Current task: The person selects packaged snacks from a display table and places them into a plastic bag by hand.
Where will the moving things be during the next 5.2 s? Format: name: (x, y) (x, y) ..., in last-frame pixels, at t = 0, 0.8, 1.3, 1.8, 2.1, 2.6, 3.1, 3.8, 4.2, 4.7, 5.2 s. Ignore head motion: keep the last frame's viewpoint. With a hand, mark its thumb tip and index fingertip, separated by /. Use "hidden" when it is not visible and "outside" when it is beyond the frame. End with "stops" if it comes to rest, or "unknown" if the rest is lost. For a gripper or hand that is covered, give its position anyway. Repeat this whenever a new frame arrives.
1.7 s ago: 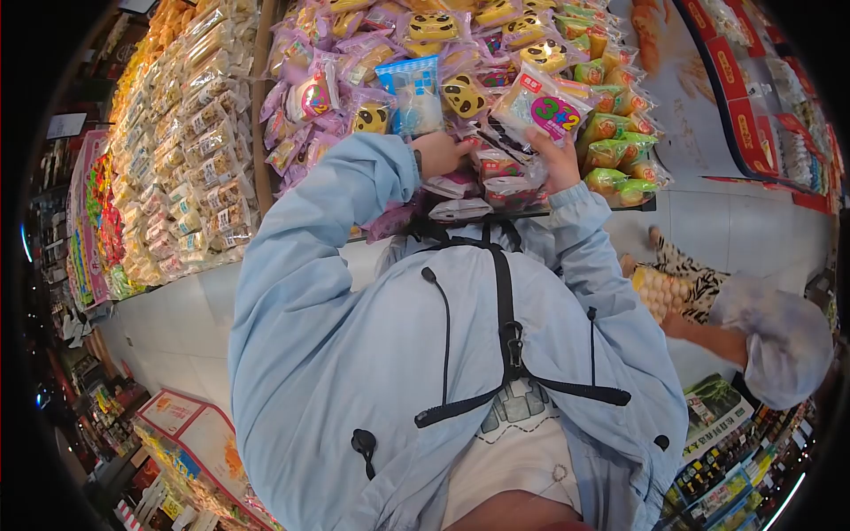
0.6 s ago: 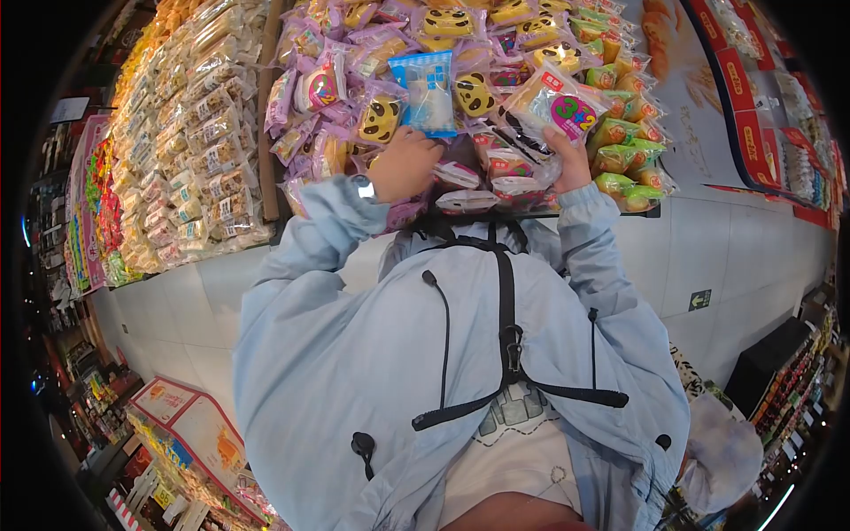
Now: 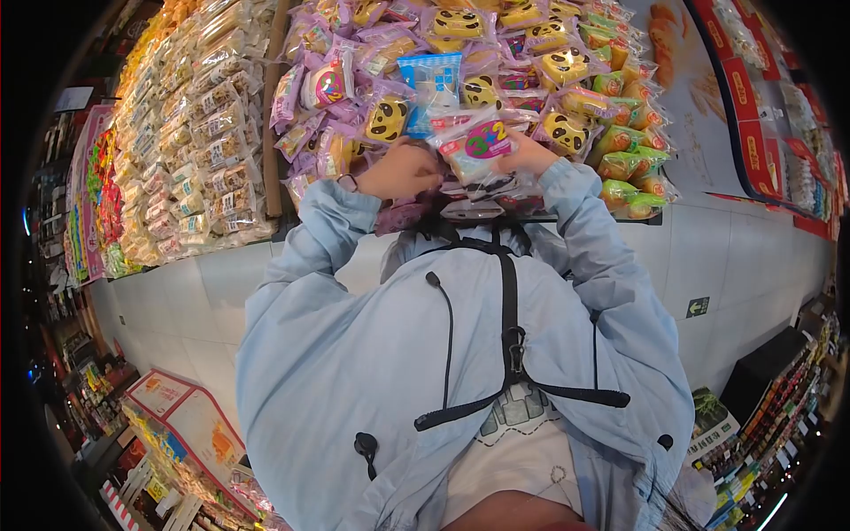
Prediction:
white 3+2 biscuit packet: (475, 143) (510, 111) (506, 99) (456, 120) (441, 131) (478, 150) (478, 164) (471, 142) stops
blue snack packet: (432, 90) (432, 90) (432, 90) (432, 90) (432, 90) (432, 90) (432, 90) (426, 70) (393, 49) (382, 35) (404, 44)
purple panda cake packet: (479, 92) (479, 92) (479, 92) (479, 92) (479, 92) (479, 92) (479, 92) (481, 93) (518, 81) (509, 80) (487, 83)
left hand: (434, 180)/(433, 173) (457, 174)/(469, 157) (453, 165)/(461, 156) (449, 179)/(455, 171) (452, 179)/(457, 168) (456, 156)/(468, 143) (460, 148)/(474, 134) (448, 126)/(470, 125) (439, 96)/(452, 88) (437, 46)/(453, 24) (468, 53)/(473, 28)
right hand: (494, 167)/(487, 132) (528, 122)/(525, 106) (515, 114)/(514, 101) (477, 144)/(481, 118) (475, 142)/(463, 122) (537, 162)/(533, 146) (524, 173)/(522, 169) (483, 97)/(500, 80) (517, 88)/(540, 79) (514, 84)/(532, 75) (509, 111)/(514, 83)

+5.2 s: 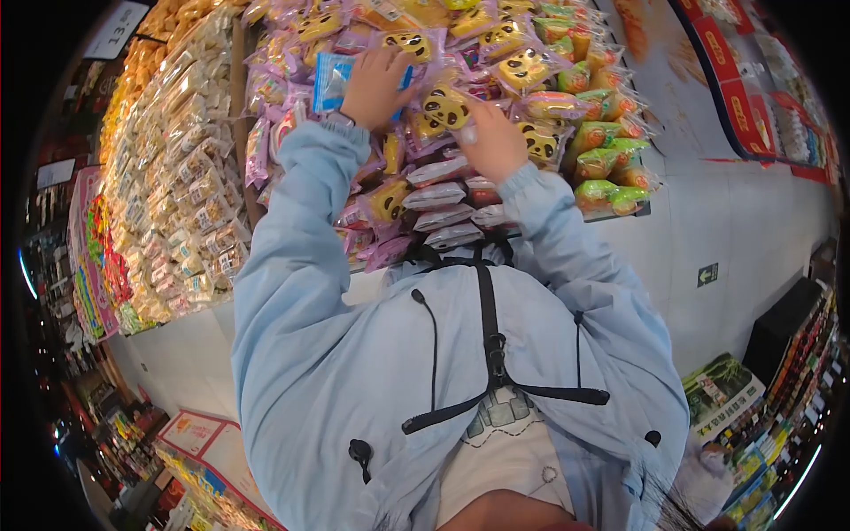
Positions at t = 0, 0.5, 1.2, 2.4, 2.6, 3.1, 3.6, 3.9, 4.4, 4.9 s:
blue snack packet: (353, 85) (370, 91) stops
green-topped bread packet: (595, 135) (595, 135) (595, 135) (625, 148) (634, 146) (639, 153) (646, 161) stops
left hand: (417, 84)/(415, 57) (529, 204)/(546, 168) (606, 206)/(614, 160) (631, 153)/(631, 146) (640, 153)/(639, 144) (641, 163)/(641, 148) (603, 221)/(614, 162) (595, 211)/(611, 161) (620, 218)/(628, 199) (629, 214)/(636, 201)
right hand: (468, 136)/(469, 105) (621, 220)/(643, 207) (650, 200)/(659, 176) (652, 191)/(649, 179) (652, 190)/(650, 177) (640, 188)/(639, 171) (653, 196)/(654, 175) (651, 190)/(651, 174) (651, 187)/(652, 172) (651, 183)/(650, 167)

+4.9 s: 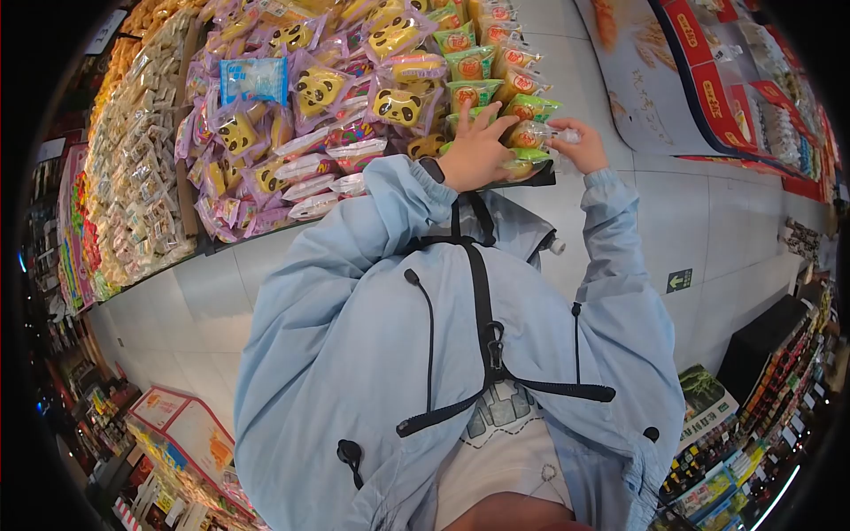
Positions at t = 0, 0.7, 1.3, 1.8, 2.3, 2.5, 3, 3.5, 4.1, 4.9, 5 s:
green-topped bread packet: (530, 110) (530, 110) (522, 113) (579, 64) (612, 86) (597, 82) (591, 69) (583, 59) (598, 89) (568, 108) (569, 100)
clear-wrapped long bread packet: (531, 135) (529, 133) (529, 133) (529, 133) (529, 133) (529, 133) (534, 140) (536, 150) (528, 125) (522, 115) (522, 115)
left hand: (504, 176)/(513, 161) (449, 163)/(447, 149) (500, 178)/(503, 162) (460, 65)/(454, 54) outside outside (524, 135)/(530, 113) (524, 144)/(531, 129) (527, 112)/(521, 100) (501, 170)/(506, 141) (481, 150)/(483, 125)
right hand: (548, 144)/(549, 127) (569, 127)/(575, 108) (542, 114)/(538, 94) (619, 75)/(621, 52) (651, 109)/(651, 87) (635, 101)/(633, 79) (635, 87)/(630, 65) (627, 76)/(626, 55) (640, 108)/(640, 84) (613, 124)/(610, 95) (614, 117)/(612, 87)

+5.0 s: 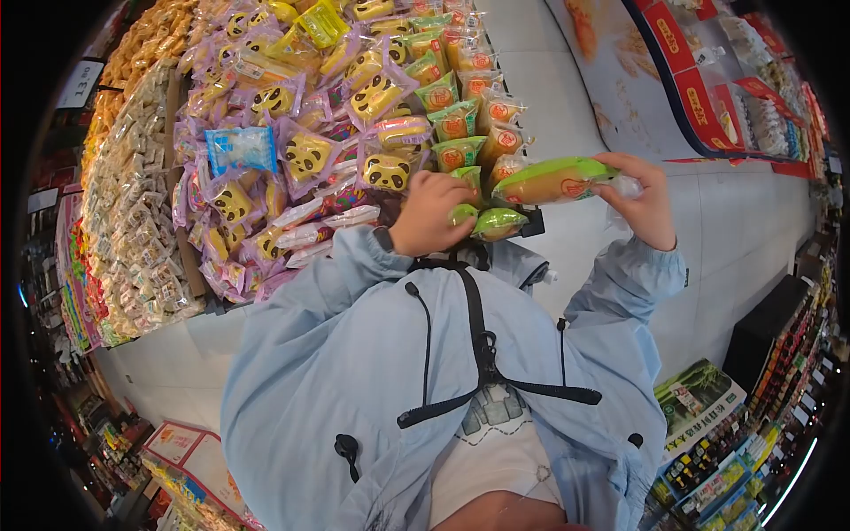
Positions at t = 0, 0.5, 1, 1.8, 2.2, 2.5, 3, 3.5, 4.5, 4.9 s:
green-topped bread packet: (554, 181) (521, 98) outside outside (424, 4) (427, 4) (427, 4) (427, 4) hidden hidden
clear-wrapped long bread packet: hidden hidden (422, 17) (411, 9) outside outside (503, 139) (527, 194) (511, 170) (511, 170)
green-topped bread packet: (462, 216) (455, 219) (455, 219) (455, 219) (455, 219) (455, 219) (455, 219) hidden hidden (461, 234)
left hand: (472, 222)/(472, 198) (408, 2)/outside (417, 16)/(415, 9) (394, 8)/outside outside outside (463, 133)/(473, 104) (520, 200)/(527, 184) (495, 212)/(496, 193) (456, 231)/(454, 220)
right hand: (599, 190)/(597, 159) (580, 110)/(579, 79) outside outside outside outside (538, 208)/(531, 188) (516, 239)/(521, 217) (513, 225)/(522, 213) (508, 225)/(511, 210)

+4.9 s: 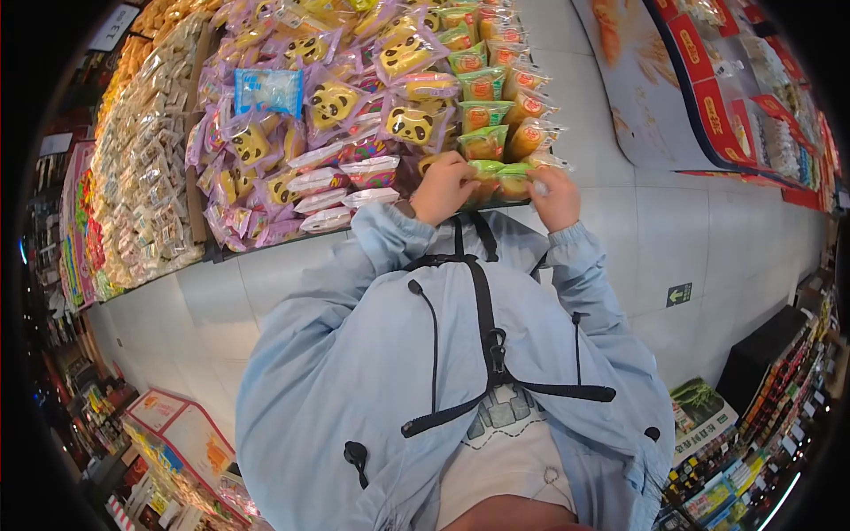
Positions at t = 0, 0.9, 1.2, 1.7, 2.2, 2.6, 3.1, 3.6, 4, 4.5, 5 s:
purple panda cake packet: (410, 125) (410, 125) (410, 125) (425, 136) (424, 164) (427, 176) stops
purple panda cake packet: (428, 86) (428, 86) (428, 86) (428, 86) (428, 86) (428, 86) (436, 78) (426, 116) (413, 125) (424, 138) (434, 134)
left hand: (474, 186)/(473, 174) (414, 195)/(416, 193) (418, 172)/(422, 162) (410, 154)/(409, 119) (415, 185)/(412, 155) (428, 178)/(431, 148) (430, 90)/(432, 63) (413, 143)/(398, 147) (396, 153)/(387, 148) (393, 140)/(384, 133) (404, 70)/(394, 41)
right hand: (527, 185)/(530, 171) (467, 214)/(461, 185) (444, 217)/(445, 199) (445, 190)/(451, 170) (464, 183)/(463, 162) (441, 195)/(436, 169) (436, 188)/(440, 160) (431, 143)/(436, 109) (422, 127)/(412, 108) (432, 135)/(417, 117) (442, 48)/(449, 29)

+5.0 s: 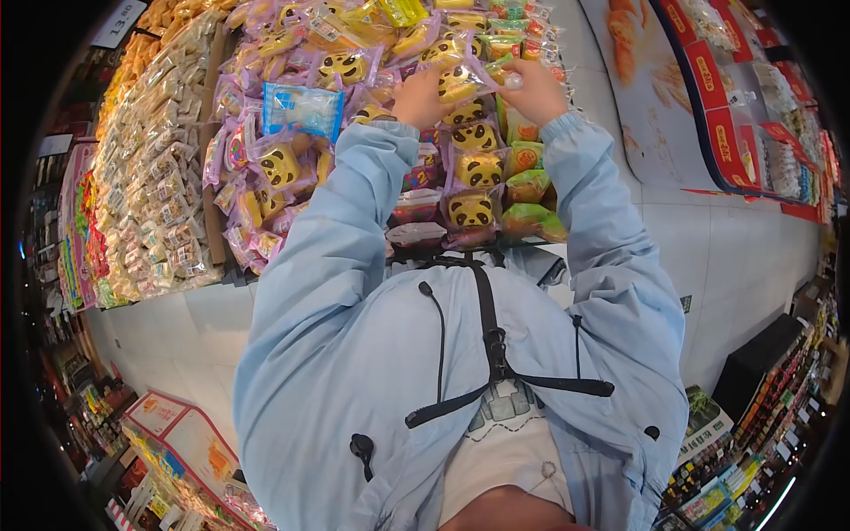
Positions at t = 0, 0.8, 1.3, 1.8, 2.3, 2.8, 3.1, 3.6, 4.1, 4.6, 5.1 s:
purple panda cake packet: (462, 84) (464, 113) (461, 120) (462, 122) (471, 122) stops
purple panda cake packet: (445, 49) (445, 49) (445, 49) (448, 51) (453, 44) (449, 35) (448, 24) (470, 47) (472, 57) (472, 61) (461, 58)
left hand: (453, 103)/(444, 70) (465, 133)/(458, 88) (473, 127)/(467, 126) (436, 56)/(441, 32) (436, 49)/(432, 30) (447, 47)/(435, 26) (446, 33)/(431, 6) (471, 58)/(472, 26) (475, 64)/(470, 34) (472, 74)/(475, 38) (417, 49)/(416, 22)
right hand: (499, 88)/(506, 67) (485, 118)/(467, 99) (471, 136)/(466, 109) (467, 124)/(450, 106) (472, 107)/(469, 97) (450, 88)/(448, 74) (451, 98)/(457, 85) (477, 100)/(483, 89) (479, 102)/(486, 94) (489, 130)/(485, 118) (496, 142)/(481, 117)

